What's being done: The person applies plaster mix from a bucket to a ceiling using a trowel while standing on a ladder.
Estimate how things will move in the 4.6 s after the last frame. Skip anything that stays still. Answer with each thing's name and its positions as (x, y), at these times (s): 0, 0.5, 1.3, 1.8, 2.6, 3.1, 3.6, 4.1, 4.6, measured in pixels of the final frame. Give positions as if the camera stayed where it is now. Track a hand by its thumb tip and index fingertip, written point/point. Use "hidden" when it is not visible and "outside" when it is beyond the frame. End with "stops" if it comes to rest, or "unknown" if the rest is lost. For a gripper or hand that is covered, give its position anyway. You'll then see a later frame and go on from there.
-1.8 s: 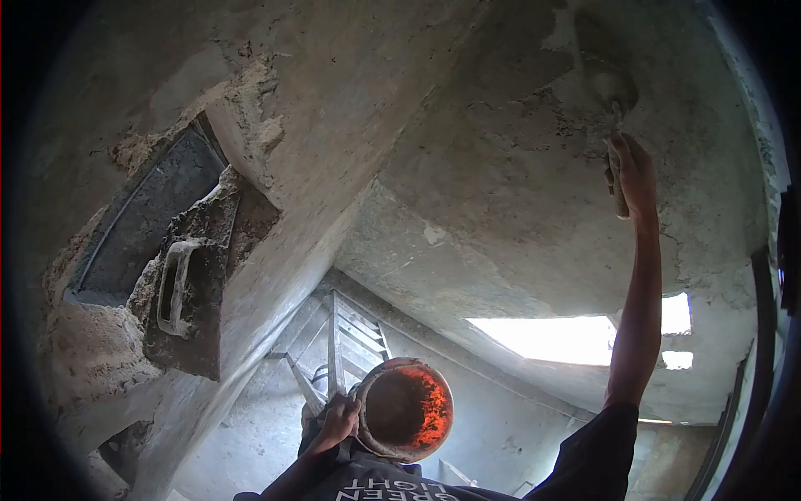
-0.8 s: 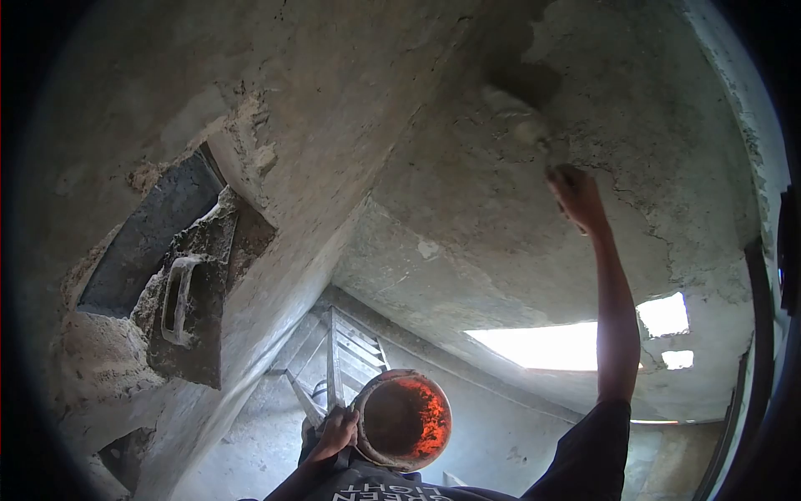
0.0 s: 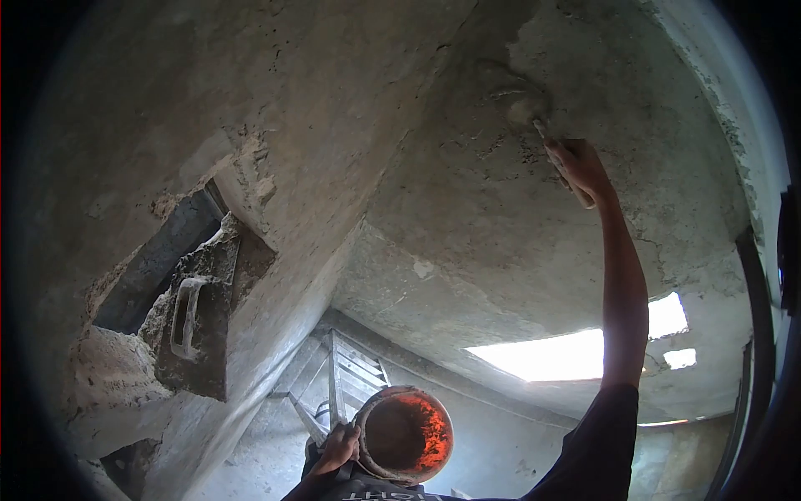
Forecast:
pointed plastering trowel: (527, 110) (532, 131) (507, 110) (539, 102) (519, 99) (535, 96) (567, 89) (533, 95) (619, 127)
right hand: (549, 142)/(557, 162) (555, 167)/(561, 186) (529, 139)/(544, 163) (558, 136)/(565, 157) (533, 138)/(548, 148) (535, 134)/(549, 149) (587, 119)/(592, 140) (550, 129)/(556, 137) (625, 165)/(616, 183)

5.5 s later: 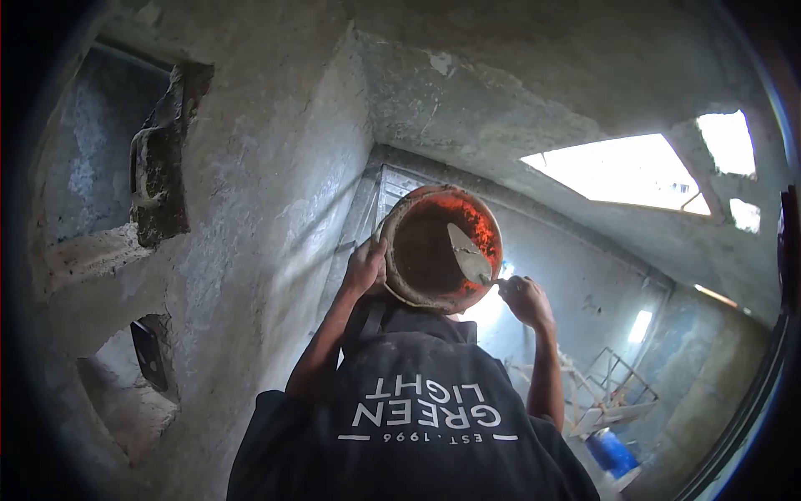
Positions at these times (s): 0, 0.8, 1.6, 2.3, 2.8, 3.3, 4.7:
orange plaster bucket: (441, 248) (483, 272) (490, 277) (438, 249) (434, 249) (432, 245) (431, 241)
pointed plastering trowel: (473, 259) (496, 280) (466, 288) (478, 274) (506, 94) outside hidden
left hand: (386, 240)/(384, 252) (453, 248)/(442, 255) (466, 256)/(453, 258) (375, 245)/(371, 259) (376, 248)/(374, 260) (378, 253)/(378, 258) (380, 247)/(379, 256)
right hand: (501, 293)/(510, 283) (512, 296)/(515, 290) (486, 307)/(483, 295) (494, 302)/(499, 288) (512, 138)/(520, 129) outside unknown

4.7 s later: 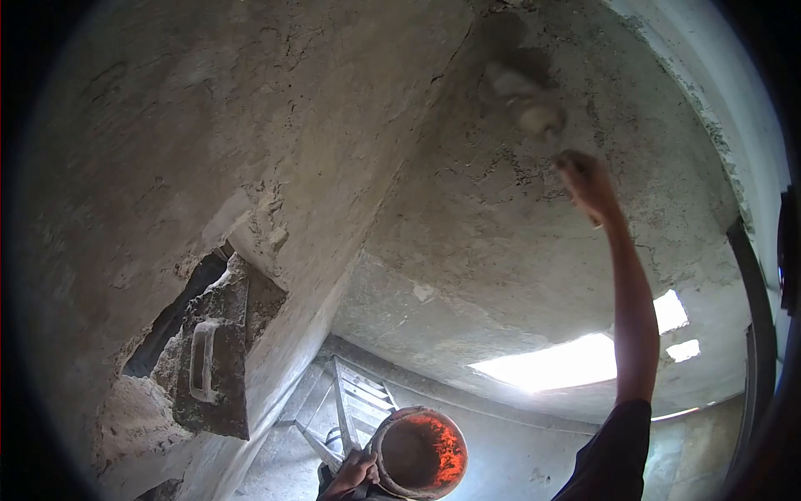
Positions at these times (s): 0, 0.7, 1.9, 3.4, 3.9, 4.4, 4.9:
orange plaster bucket: (419, 452) (418, 452) (420, 452) (420, 450) (421, 452) (423, 454) (448, 463)
pointed plastering trowel: (536, 115) (520, 124) (587, 78) (581, 75) (609, 242) (454, 455) (452, 470)
left hand: (376, 456)/(373, 461) (376, 454)/(374, 463) (374, 452)/(370, 463) (367, 442)/(365, 453) (375, 454)/(373, 465) (378, 453)/(376, 460) (415, 455)/(410, 459)
right hand: (558, 160)/(556, 169) (542, 164)/(541, 171) (599, 117)/(593, 126) (599, 110)/(595, 119) (607, 283)/(601, 292) (474, 483)/(477, 474) (472, 483)/(475, 476)

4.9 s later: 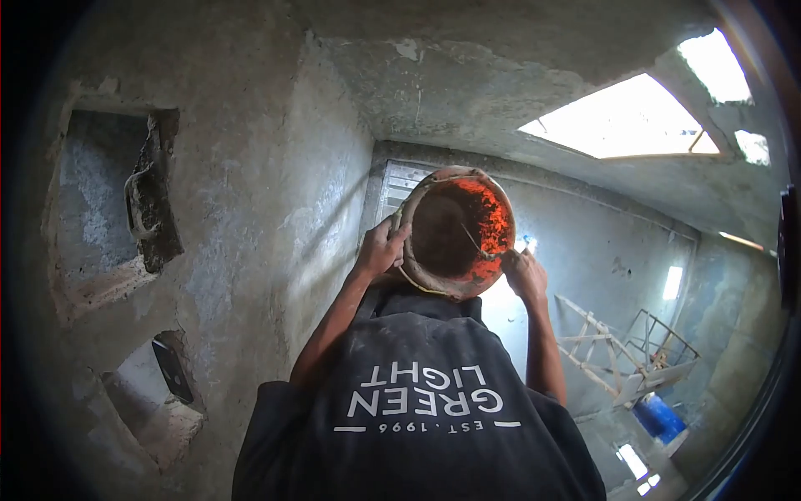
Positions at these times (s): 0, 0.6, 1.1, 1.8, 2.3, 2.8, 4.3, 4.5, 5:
orange plaster bucket: (456, 233) (474, 250) (480, 254) (460, 236) (426, 233) (425, 228) (420, 222) stops
pointed plastering trowel: (478, 245) (491, 263) (467, 267) (467, 264) (480, 229) outside hidden outside hidden
left hand: (407, 226)/(406, 233) (441, 238)/(434, 232) (450, 247)/(440, 225) (406, 222)/(401, 231) (367, 240)/(364, 255) (368, 240)/(370, 251) (374, 236)/(374, 242) stops
right hand: (505, 264)/(509, 254) (509, 270)/(511, 267) (496, 278)/(491, 269) (496, 301)/(493, 289) (490, 263)/(500, 247) (478, 12)/outside unknown

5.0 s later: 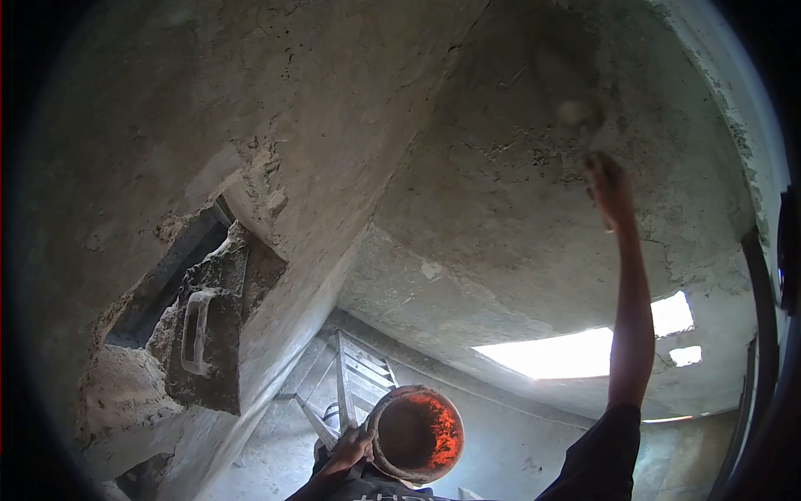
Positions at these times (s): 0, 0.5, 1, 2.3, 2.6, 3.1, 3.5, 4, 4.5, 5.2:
pointed plastering trowel: (578, 115) (582, 130) (562, 120) (590, 151) (569, 162) (549, 188) (609, 166) (611, 177) (582, 162) (584, 130)
right hand: (586, 162)/(583, 161) (592, 177)/(590, 174) (571, 166)/(570, 177) (601, 195)/(596, 206) (590, 202)/(589, 206) (569, 222)/(571, 223) (611, 211)/(607, 218) (613, 220)/(612, 233) (593, 199)/(594, 196) (595, 172)/(596, 173)

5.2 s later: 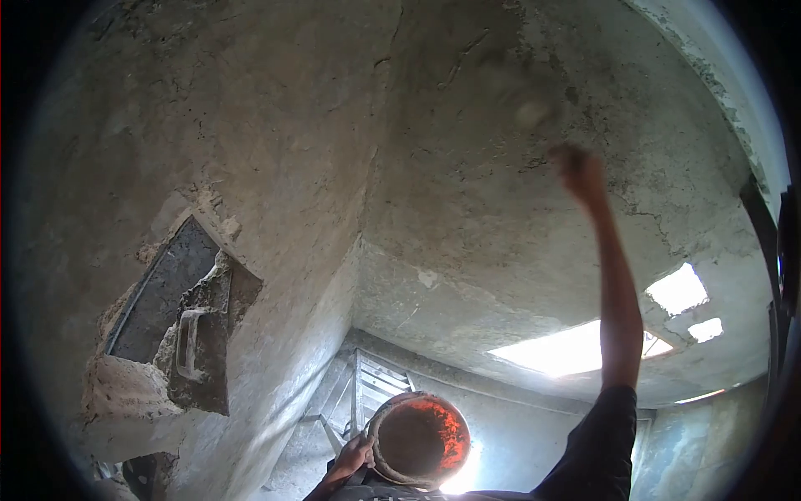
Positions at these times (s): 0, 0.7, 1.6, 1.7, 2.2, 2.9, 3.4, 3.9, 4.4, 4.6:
orange plaster bucket: (419, 440) (420, 445) (464, 468) (466, 469) (474, 472) (431, 445) (418, 447) (418, 443) stops
pointed plastering trowel: (536, 110) (448, 449) (468, 471) (460, 474) (439, 477) (451, 466) (485, 386) (552, 203) (585, 177) (540, 205)
left hand: (372, 437)/(372, 444) (372, 441)/(365, 454) (448, 457)/(435, 460) (453, 459)/(439, 460) (463, 461)/(450, 462) (384, 435)/(378, 443) (367, 443)/(361, 454) (367, 441)/(363, 450) stops
right hand: (553, 151)/(559, 152) (469, 473)/(475, 464) (481, 481)/(484, 478) (478, 484)/(481, 482) (461, 491)/(462, 483) (467, 491)/(466, 478) (488, 414)/(494, 403) (558, 252)/(558, 253) (594, 224)/(589, 228) (561, 244)/(560, 243)

